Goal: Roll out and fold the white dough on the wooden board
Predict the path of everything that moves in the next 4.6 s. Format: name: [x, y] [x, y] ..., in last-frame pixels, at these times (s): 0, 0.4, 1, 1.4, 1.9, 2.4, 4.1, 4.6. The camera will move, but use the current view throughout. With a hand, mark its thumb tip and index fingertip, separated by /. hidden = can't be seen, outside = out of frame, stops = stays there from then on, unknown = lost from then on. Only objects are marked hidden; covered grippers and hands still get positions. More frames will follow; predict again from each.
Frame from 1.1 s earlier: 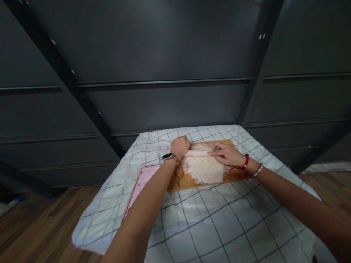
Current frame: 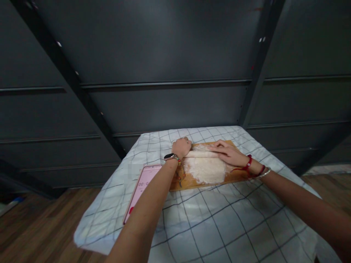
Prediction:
right hand: [218, 155]/[206, 153] [214, 156]/[205, 153] [213, 156]/[205, 154] [211, 155]/[204, 148] [213, 159]/[205, 155] [214, 157]/[205, 154] [212, 145]/[209, 141] unknown

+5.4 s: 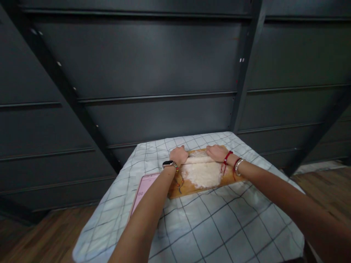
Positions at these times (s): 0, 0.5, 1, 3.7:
pale rolling pin: [199, 159] [198, 157] [200, 161] [204, 172]
left hand: [185, 153]/[184, 150] [183, 150]/[182, 144] [187, 153]/[187, 151] [194, 161]/[194, 150]

